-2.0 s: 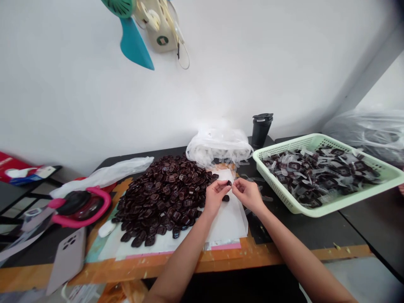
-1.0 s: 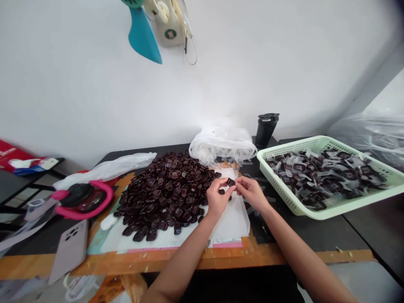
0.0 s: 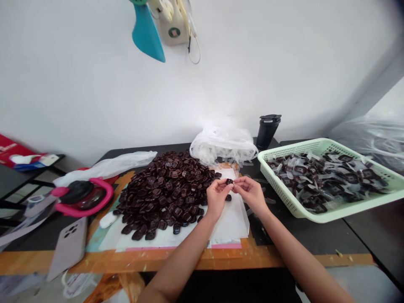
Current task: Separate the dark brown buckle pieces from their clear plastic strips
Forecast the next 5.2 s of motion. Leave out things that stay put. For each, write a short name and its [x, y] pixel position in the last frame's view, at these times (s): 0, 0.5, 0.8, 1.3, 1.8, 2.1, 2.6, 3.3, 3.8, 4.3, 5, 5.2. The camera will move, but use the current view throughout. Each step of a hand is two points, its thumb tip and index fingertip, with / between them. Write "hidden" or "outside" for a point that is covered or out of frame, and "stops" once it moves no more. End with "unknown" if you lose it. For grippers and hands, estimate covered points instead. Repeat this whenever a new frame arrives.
dark brown buckle: [230, 181] [230, 182] [232, 184] [231, 183] [230, 183] [231, 183] [231, 183] [232, 185] stops
left hand: [233, 185]/[228, 181] [233, 186]/[228, 181] [236, 188]/[231, 183] [235, 187]/[230, 183] [234, 188]/[230, 182] [234, 189]/[232, 180] [232, 189]/[232, 179] [232, 190]/[235, 180] [232, 194]/[238, 182] [236, 188]/[237, 183] [232, 186]/[234, 181] [230, 183]/[235, 183]
right hand: [234, 186]/[235, 184] [235, 186]/[235, 186] [235, 186]/[236, 186] [236, 186]/[237, 187] [236, 186]/[234, 184] [236, 185]/[235, 181] [238, 187]/[233, 186] [239, 189]/[233, 188] [237, 190]/[235, 192] stops

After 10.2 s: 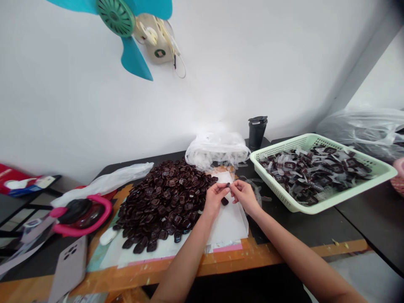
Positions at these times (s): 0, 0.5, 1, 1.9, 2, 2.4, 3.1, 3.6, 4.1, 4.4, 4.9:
dark brown buckle: [225, 201] [225, 201] [225, 201] [218, 190] [220, 186] [220, 184] [221, 184] [222, 184] [224, 184] stops
clear plastic strip: hidden hidden hidden [242, 198] [239, 195] [234, 185] [230, 177] [231, 183] [228, 185] stops
left hand: [230, 190]/[227, 186] [225, 186]/[226, 189] [217, 182]/[218, 186] [225, 190]/[222, 191] [223, 186]/[220, 187] [222, 184]/[220, 187] [220, 185]/[220, 185] [222, 185]/[221, 186] [226, 188]/[224, 185] [226, 188]/[223, 184] [228, 191]/[225, 186]
right hand: [229, 184]/[232, 190] [227, 189]/[228, 188] [227, 194]/[229, 194] [243, 198]/[241, 197] [240, 200]/[238, 196] [233, 194]/[233, 194] [233, 186]/[232, 172] [232, 184]/[233, 191] [230, 187]/[231, 190] stops

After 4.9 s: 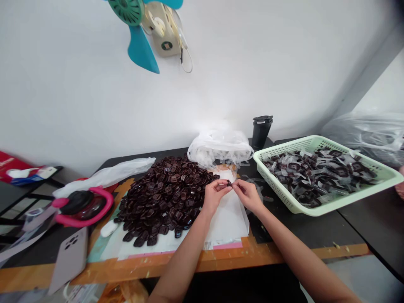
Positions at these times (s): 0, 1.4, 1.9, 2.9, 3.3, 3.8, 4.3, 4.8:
left hand: [231, 189]/[227, 184] [226, 183]/[227, 180] [232, 189]/[232, 185] [228, 185]/[228, 181] [231, 187]/[230, 184] [231, 187]/[231, 184] [228, 185]/[229, 188] [219, 180]/[221, 183]
right hand: [233, 186]/[232, 191] [232, 187]/[231, 188] [238, 181]/[238, 183] [234, 184]/[233, 187] [232, 185]/[233, 188] [235, 183]/[235, 187] [231, 186]/[231, 184] [229, 190]/[228, 186]

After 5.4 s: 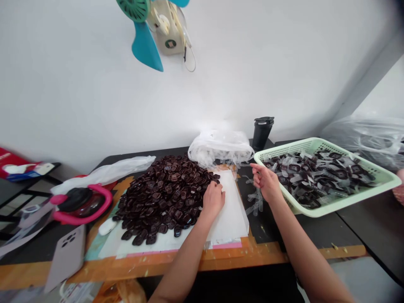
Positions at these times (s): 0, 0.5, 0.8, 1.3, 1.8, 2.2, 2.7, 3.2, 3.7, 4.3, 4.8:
dark brown buckle: [221, 190] [222, 189] [224, 185] [225, 185] [224, 185] [224, 183] [227, 183] [228, 184] stops
clear plastic strip: hidden [249, 195] [247, 191] [239, 186] [236, 183] [233, 187] [235, 185] [237, 184] [232, 184] stops
left hand: [224, 191]/[225, 190] [226, 192]/[227, 187] [227, 189]/[224, 182] [228, 186]/[227, 183] [225, 183]/[223, 183] [224, 183]/[222, 185] [227, 184]/[224, 185] [228, 184]/[226, 184] [226, 182]/[226, 184] [230, 184]/[229, 187] [231, 187]/[229, 185]
right hand: [262, 169]/[251, 165] [249, 192]/[249, 192] [248, 194]/[248, 195] [243, 188]/[239, 188] [240, 188]/[234, 187] [234, 191]/[233, 193] [237, 180]/[239, 183] [237, 181]/[237, 182] [235, 186]/[232, 186] stops

